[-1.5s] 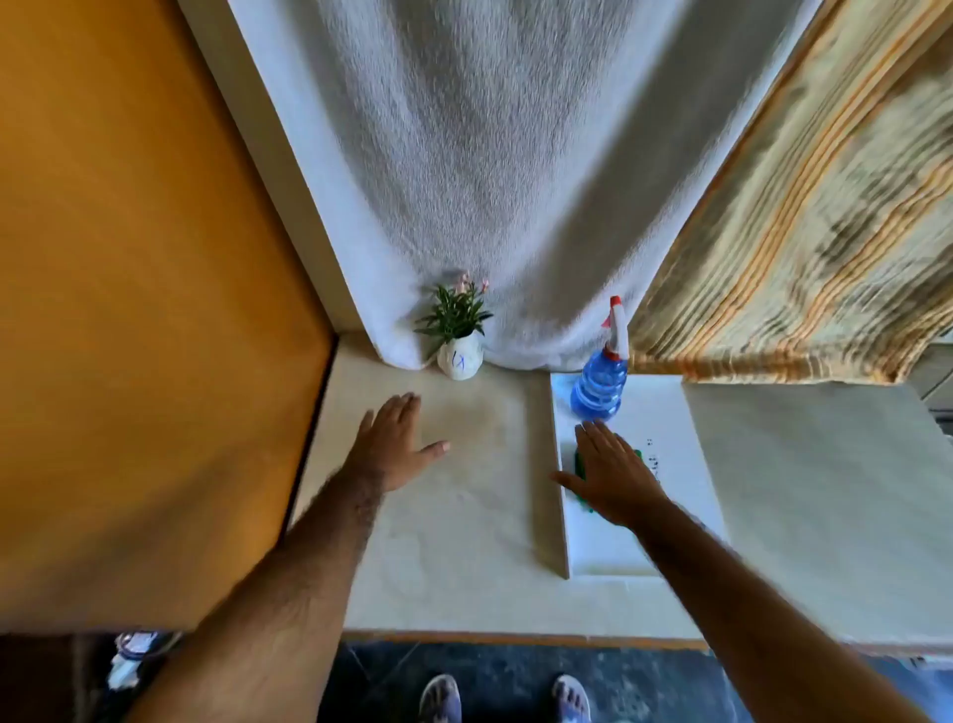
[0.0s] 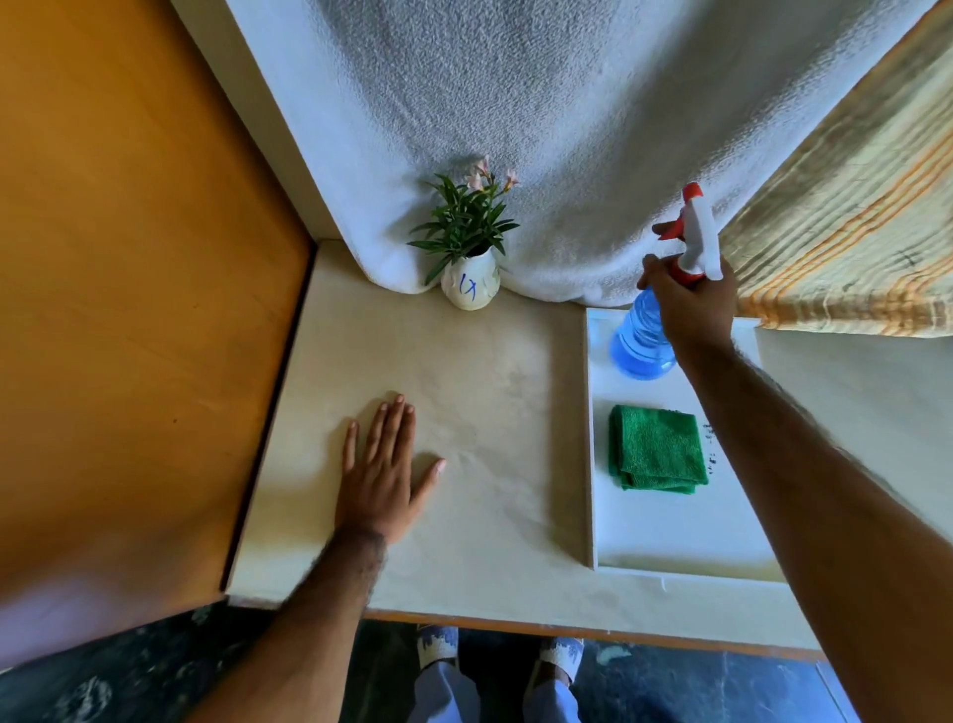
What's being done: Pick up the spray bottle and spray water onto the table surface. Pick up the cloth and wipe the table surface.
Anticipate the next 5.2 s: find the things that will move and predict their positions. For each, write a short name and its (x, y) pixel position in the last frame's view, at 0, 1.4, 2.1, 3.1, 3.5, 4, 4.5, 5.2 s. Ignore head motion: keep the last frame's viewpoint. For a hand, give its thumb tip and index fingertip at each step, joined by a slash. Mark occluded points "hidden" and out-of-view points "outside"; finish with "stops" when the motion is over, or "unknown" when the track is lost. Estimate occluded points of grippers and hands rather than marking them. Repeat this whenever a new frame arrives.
blue spray bottle: (658, 310) (542, 401) (673, 309) (669, 322) stops
folded green cloth: (657, 447) (657, 447) (657, 447) (649, 442) (611, 428) (438, 314) (452, 332) (459, 317)
right hand: (654, 264)/(656, 250) (504, 333)/(509, 340) (681, 259)/(691, 240) (641, 489)/(647, 421) (641, 452)/(612, 406) (454, 329)/(426, 310) (468, 340)/(447, 336) (491, 325)/(454, 321)

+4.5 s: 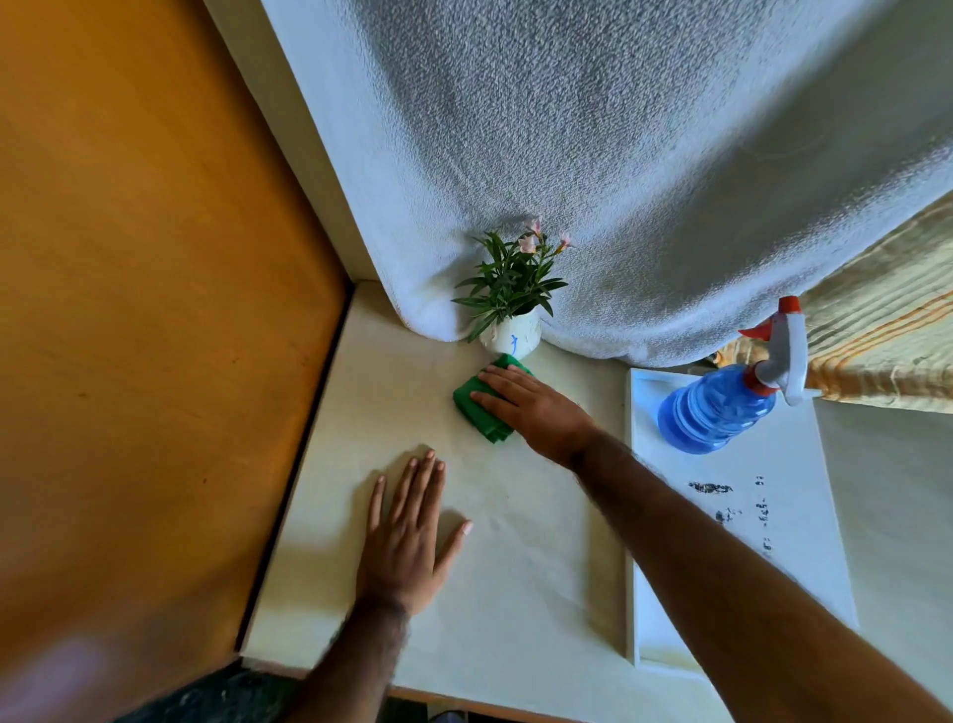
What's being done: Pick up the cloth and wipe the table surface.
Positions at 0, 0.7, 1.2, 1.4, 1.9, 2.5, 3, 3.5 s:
right hand: (508, 402)/(485, 393) (534, 388)/(494, 380) (542, 406)/(490, 387) (528, 394)/(475, 379) (540, 401)/(502, 381) (541, 403)/(505, 377) (531, 399)/(481, 382) (534, 420)/(494, 388)

